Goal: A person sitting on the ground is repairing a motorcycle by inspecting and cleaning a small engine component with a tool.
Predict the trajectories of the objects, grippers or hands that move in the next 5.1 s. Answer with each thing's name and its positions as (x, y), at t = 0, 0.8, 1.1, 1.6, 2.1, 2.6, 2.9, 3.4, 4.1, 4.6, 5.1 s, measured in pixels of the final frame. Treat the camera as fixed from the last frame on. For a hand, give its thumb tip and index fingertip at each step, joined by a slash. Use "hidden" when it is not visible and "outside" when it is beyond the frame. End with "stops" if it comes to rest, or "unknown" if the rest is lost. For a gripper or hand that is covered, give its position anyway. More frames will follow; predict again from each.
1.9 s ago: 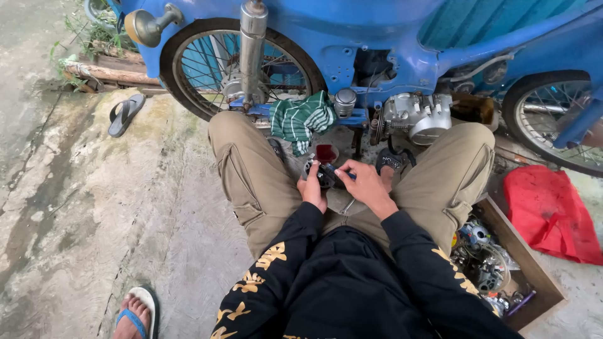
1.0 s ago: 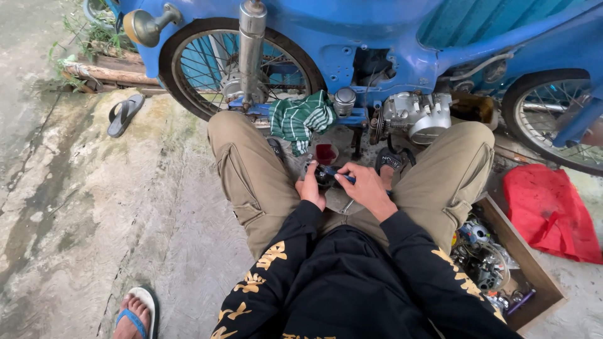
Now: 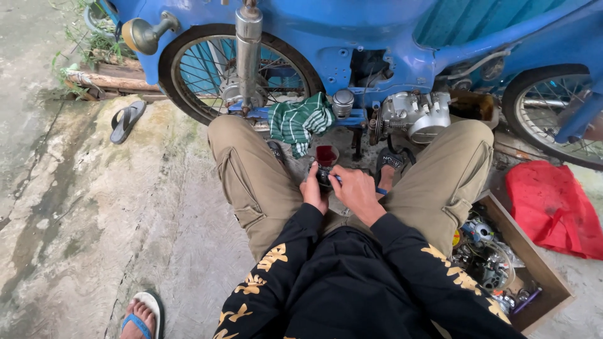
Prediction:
left hand: (315, 160)/(312, 173) (331, 162)/(318, 169) (327, 163)/(321, 170) (317, 157)/(307, 172) (319, 159)/(310, 170) (311, 156)/(305, 168) (310, 157)/(306, 169) (303, 160)/(300, 173) (309, 159)/(319, 167) (307, 155)/(318, 165) (310, 163)/(322, 166)

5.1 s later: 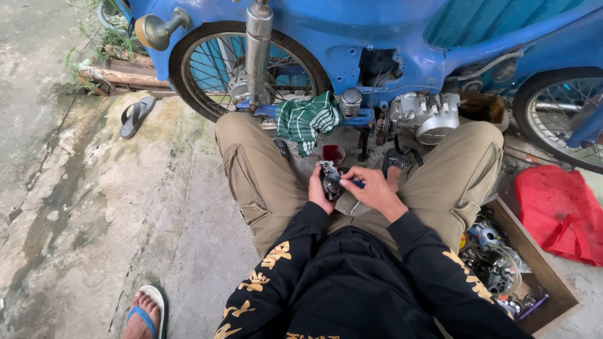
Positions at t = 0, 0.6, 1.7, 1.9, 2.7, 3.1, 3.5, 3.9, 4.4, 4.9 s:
right hand: (343, 183)/(342, 178) (344, 188)/(343, 182) (344, 189)/(343, 185) (345, 193)/(343, 189) (345, 193)/(344, 187) (346, 188)/(344, 184) (347, 194)/(346, 189) (347, 190)/(345, 185) (347, 193)/(344, 187) (346, 195)/(344, 190)

